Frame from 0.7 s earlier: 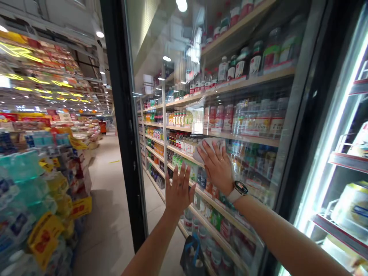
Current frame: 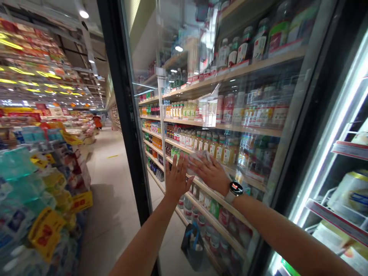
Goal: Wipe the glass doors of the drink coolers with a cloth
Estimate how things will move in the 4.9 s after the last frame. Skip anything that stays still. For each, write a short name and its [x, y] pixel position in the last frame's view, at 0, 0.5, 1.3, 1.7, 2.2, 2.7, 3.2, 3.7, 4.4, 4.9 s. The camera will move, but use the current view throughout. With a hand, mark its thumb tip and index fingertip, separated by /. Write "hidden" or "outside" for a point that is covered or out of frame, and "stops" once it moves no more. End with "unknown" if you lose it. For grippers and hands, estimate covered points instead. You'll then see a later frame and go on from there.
white cleaning cloth: [199, 160] [196, 190] [210, 172] [209, 168] [205, 174] [210, 160] [210, 171] [210, 151] [207, 185] [207, 172]
right hand: [199, 175]/[188, 168] [198, 198]/[188, 192] [209, 182]/[198, 174] [207, 179]/[197, 172] [202, 184]/[193, 176] [207, 171]/[198, 160] [204, 180]/[198, 168] [204, 163]/[201, 147] [199, 192]/[197, 177] [199, 180]/[198, 165]

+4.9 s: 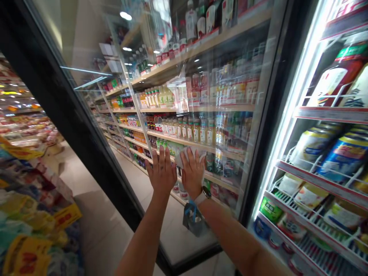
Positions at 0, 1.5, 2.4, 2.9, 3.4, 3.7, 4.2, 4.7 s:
white cleaning cloth: [190, 159] [189, 142] [216, 131] [212, 170] [213, 140] [207, 183] [215, 153] [214, 166]
left hand: [175, 164]/[166, 151] [174, 162]/[166, 149] [174, 163]/[176, 152] [196, 165]/[192, 154] stops
right hand: [184, 168]/[180, 154] [184, 154]/[178, 139] [209, 142]/[208, 125] [208, 179]/[201, 168] [206, 150]/[202, 135] [205, 188]/[197, 178] [207, 160]/[206, 147] [210, 172]/[205, 161]

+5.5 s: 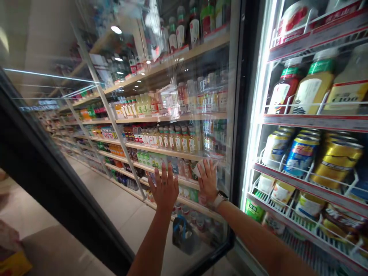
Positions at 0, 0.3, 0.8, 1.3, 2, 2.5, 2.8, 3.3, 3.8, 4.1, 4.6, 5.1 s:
white cleaning cloth: [205, 169] [210, 149] [215, 168] [222, 165] [229, 157] [214, 158] [200, 160] [191, 175] [182, 190] [169, 191] [159, 198] [133, 174]
left hand: [175, 176]/[169, 165] [175, 177]/[169, 166] [176, 177]/[170, 167] [175, 177]/[169, 166] [175, 177]/[169, 167] [175, 179]/[170, 169] [175, 179]/[170, 168] [174, 178]/[169, 167] [137, 197]/[129, 188] [141, 201]/[130, 191] [136, 204]/[129, 193] [113, 205]/[99, 194]
right hand: [200, 175]/[197, 163] [206, 158]/[203, 145] [209, 175]/[207, 164] [217, 173]/[217, 162] [222, 165]/[225, 154] [207, 164]/[211, 151] [192, 169]/[193, 155] [187, 185]/[178, 173] [181, 197]/[166, 188] [167, 198]/[151, 190] [157, 209]/[141, 202] [131, 190]/[110, 178]

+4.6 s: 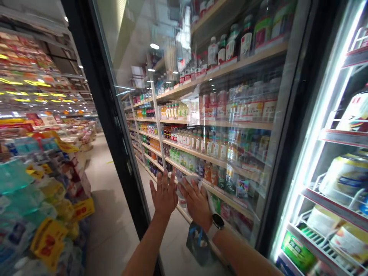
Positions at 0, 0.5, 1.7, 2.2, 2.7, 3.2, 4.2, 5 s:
white cleaning cloth: [191, 188] [178, 161] [174, 183] [179, 184] [174, 183] [159, 157] [177, 181] [175, 156]
left hand: [175, 185]/[174, 174] [161, 180]/[157, 168] [173, 183]/[166, 169] [184, 184]/[177, 172] [181, 187]/[176, 177] [163, 158]/[156, 146] [183, 184]/[181, 174] [183, 165]/[181, 153]
right hand: [188, 197]/[178, 186] [174, 173]/[164, 159] [190, 182]/[181, 166] [190, 177]/[184, 164] [186, 175]/[185, 161] [185, 173]/[185, 159] [187, 174]/[186, 161] [212, 168]/[210, 155]

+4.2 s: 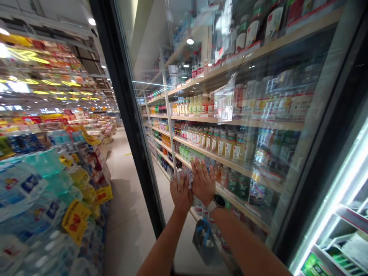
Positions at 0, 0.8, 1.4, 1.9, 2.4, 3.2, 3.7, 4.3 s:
white cleaning cloth: [182, 182] [180, 156] [201, 152] [203, 188] [209, 155] [210, 152] [208, 180] [206, 178]
left hand: [188, 186]/[186, 175] [189, 166]/[187, 153] [203, 160]/[206, 148] [206, 192]/[212, 184] [216, 162]/[217, 149] [218, 159]/[221, 145] [213, 188]/[220, 179] [213, 186]/[217, 176]
right hand: [193, 175]/[192, 162] [221, 171]/[220, 157] [218, 167]/[216, 153] [218, 166]/[216, 153] [218, 169]/[216, 156] [221, 172]/[218, 159] [221, 170]/[218, 156] [220, 170]/[218, 156]

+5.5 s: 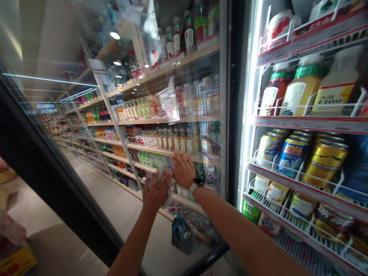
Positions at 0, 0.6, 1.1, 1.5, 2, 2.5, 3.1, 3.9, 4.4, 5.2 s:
white cleaning cloth: [161, 182] [163, 177] [164, 178] [169, 163] [166, 156] [174, 188] [174, 174] [175, 167] [167, 171] [169, 189]
left hand: [167, 189]/[174, 180] [171, 181]/[172, 171] [171, 180]/[174, 170] [178, 169]/[178, 159] [175, 161]/[175, 149] [179, 190]/[185, 182] [181, 180]/[184, 170] [183, 174]/[184, 163] [173, 178]/[178, 167] [174, 191]/[181, 181]
right hand: [174, 170]/[169, 158] [174, 170]/[169, 157] [184, 168]/[182, 156] [183, 169]/[181, 157] [184, 170]/[182, 157] [185, 171]/[183, 158] stops

